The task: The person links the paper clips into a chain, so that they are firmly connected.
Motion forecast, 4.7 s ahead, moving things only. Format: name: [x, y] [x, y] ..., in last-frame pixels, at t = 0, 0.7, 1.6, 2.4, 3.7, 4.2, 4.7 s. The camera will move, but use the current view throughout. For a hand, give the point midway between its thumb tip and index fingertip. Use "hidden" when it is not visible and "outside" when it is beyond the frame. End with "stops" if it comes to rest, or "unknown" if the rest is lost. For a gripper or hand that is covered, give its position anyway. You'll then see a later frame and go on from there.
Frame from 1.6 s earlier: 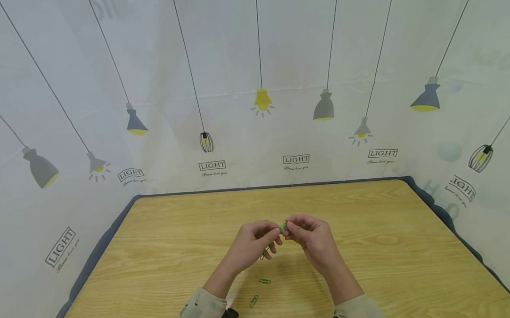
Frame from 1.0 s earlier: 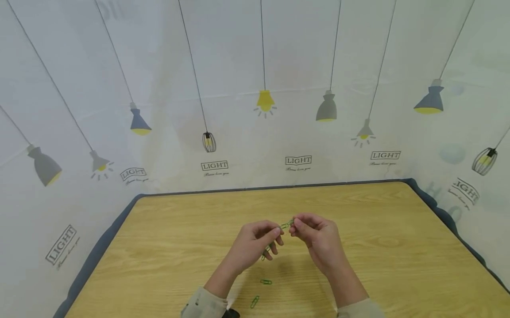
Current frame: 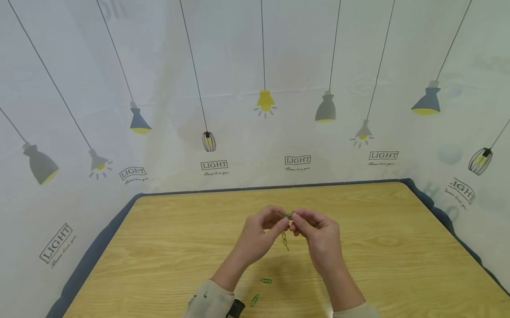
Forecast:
green paper clip chain: [284, 237] [284, 215] [268, 209] [265, 209] [273, 211] stops
green paper clip: hidden hidden [263, 244] [263, 244] hidden [288, 204] [277, 200]
left hand: [287, 215] [282, 212] [268, 207] [265, 208] [272, 209] stops
right hand: [291, 211] [288, 210] [284, 201] [266, 219] [274, 232] [288, 200] [280, 200]

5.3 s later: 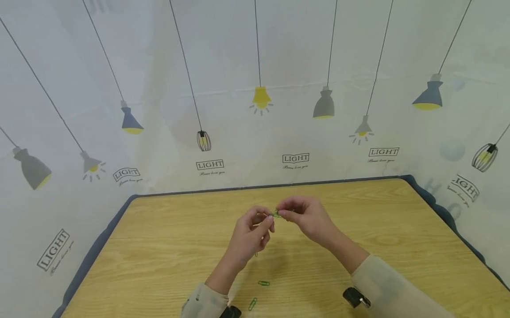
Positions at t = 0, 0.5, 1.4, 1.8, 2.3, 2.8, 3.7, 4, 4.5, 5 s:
green paper clip chain: [269, 217] [258, 251] [259, 251] [259, 251] [269, 247] [269, 242] [262, 240] stops
green paper clip: [277, 214] [279, 216] [282, 218] [286, 214] [283, 213] [275, 210] [270, 210] stops
left hand: [273, 214] [274, 215] [275, 217] [275, 219] [280, 222] [277, 213] [269, 210] stops
right hand: [278, 209] [280, 211] [285, 212] [289, 211] [286, 209] [278, 208] [281, 221] [280, 231] [270, 262] [267, 272]

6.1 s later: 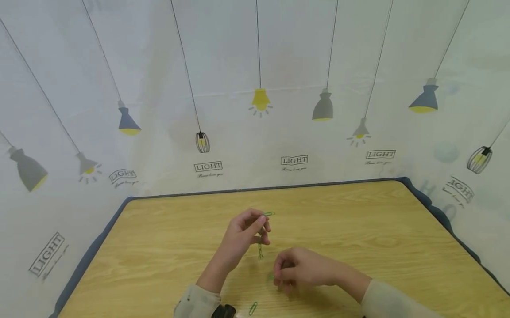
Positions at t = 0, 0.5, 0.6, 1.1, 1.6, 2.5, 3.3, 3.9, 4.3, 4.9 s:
green paper clip chain: [260, 244] [260, 245] [260, 245] [261, 246] [262, 246] [262, 247] [264, 248] [275, 240] [269, 240] [261, 252]
green paper clip: [272, 278] [279, 245] [282, 233] [275, 206] [273, 213] [276, 218] [283, 215] [278, 210] [274, 213] [270, 224]
right hand: [276, 270] [281, 242] [284, 231] [278, 205] [275, 210] [280, 214] [286, 211] [280, 208] [276, 210] [275, 217]

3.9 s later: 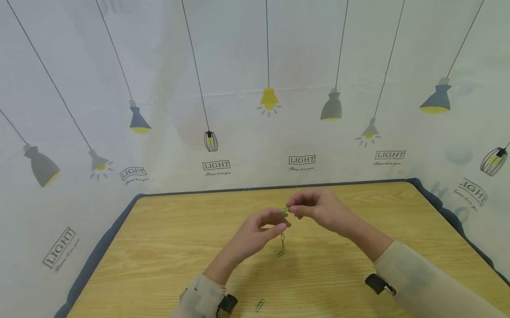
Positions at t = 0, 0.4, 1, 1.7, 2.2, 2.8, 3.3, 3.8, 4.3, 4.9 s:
green paper clip chain: [283, 239] [276, 239] [268, 251] stops
green paper clip: [286, 209] [282, 212] [278, 223] [271, 230] stops
left hand: [286, 217] [283, 212] [275, 224] [269, 230] stops
right hand: [288, 207] [284, 209] [283, 216] [272, 258] [260, 284] [258, 294] [260, 297] [262, 299] stops

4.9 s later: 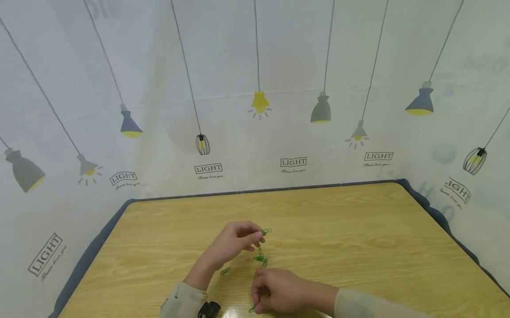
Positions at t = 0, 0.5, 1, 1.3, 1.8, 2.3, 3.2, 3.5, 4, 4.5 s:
green paper clip: [254, 307] [259, 287] [272, 262] [280, 250] [279, 230] [270, 222] [268, 232] [268, 234] [269, 235] [273, 229]
right hand: [257, 300] [261, 281] [274, 255] [280, 243] [280, 225] [273, 216] [268, 225] [268, 227] [269, 229] [276, 223]

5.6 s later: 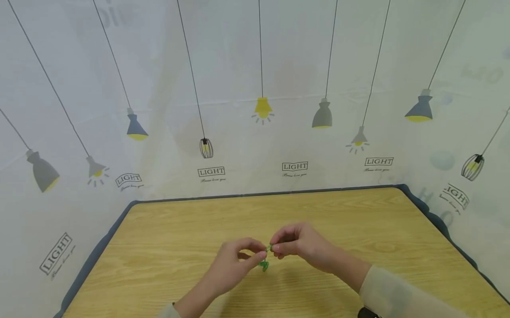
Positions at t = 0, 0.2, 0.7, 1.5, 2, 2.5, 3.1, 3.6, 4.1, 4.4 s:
green paper clip chain: [265, 262] [263, 266] [255, 275] [256, 275] [255, 271] [258, 268] [259, 264] stops
green paper clip: [270, 248] [263, 260] hidden hidden hidden hidden hidden hidden hidden hidden
green paper clip: hidden [251, 246] [251, 246] [251, 246] [258, 246] [263, 237] [259, 235] [260, 239] stops
left hand: [268, 248] [263, 258] [248, 267] [250, 267] [248, 255] [254, 248] [258, 241] stops
right hand: [272, 243] [266, 253] [261, 239] [253, 242] [262, 240] [267, 232] [262, 230] [263, 234] stops

